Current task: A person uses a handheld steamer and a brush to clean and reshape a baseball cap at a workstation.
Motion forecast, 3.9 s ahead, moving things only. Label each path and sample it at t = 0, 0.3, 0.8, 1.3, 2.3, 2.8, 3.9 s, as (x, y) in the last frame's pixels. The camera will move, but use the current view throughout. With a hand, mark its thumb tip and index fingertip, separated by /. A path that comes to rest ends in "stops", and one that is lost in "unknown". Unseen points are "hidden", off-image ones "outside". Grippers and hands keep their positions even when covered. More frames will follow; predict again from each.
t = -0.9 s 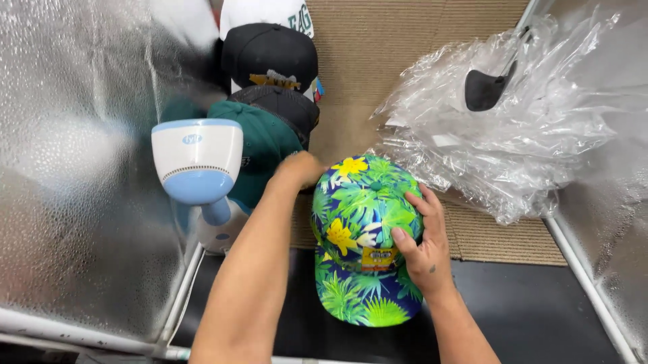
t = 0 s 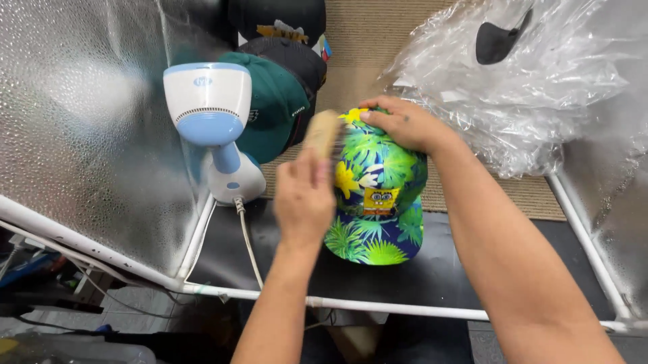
wooden bristle brush: (322, 147) (396, 198) (392, 250) (318, 221) (506, 225) (521, 227) (521, 227)
left hand: (324, 164)/(312, 152) (392, 229)/(382, 196) (387, 267)/(393, 249) (306, 245)/(304, 220) (310, 204)/(310, 197) (335, 139)/(308, 150) (344, 141)/(314, 116)
right hand: (361, 114)/(358, 108) (362, 115)/(360, 110) (369, 113)/(363, 107) (392, 103)/(393, 103) (493, 235)/(506, 199) (412, 148)/(424, 145) (401, 144)/(417, 110)

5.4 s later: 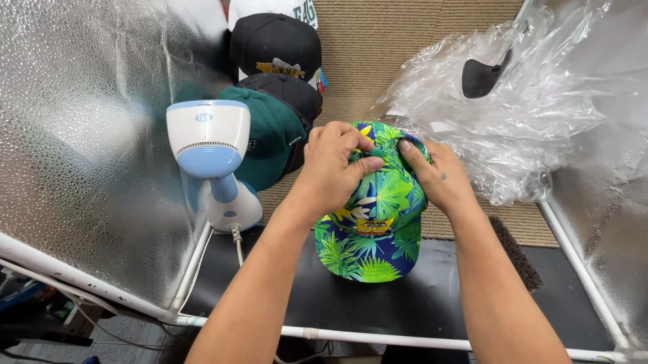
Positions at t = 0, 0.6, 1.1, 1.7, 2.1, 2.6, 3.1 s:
green floral SpongeBob cap: (372, 204) (385, 212) (392, 204) (390, 229) (380, 231) (375, 187) (375, 154)
left hand: (379, 160)/(371, 152) (386, 127)/(377, 130) (331, 135)/(329, 129) (320, 196)/(322, 197) (306, 194)/(316, 201) (297, 146)/(303, 155) (311, 146)/(310, 147)
right hand: (400, 144)/(405, 154) (511, 163)/(449, 159) (465, 205)/(436, 197) (456, 218)/(433, 202) (448, 223)/(430, 202) (447, 147)/(447, 145) (432, 148)/(433, 139)

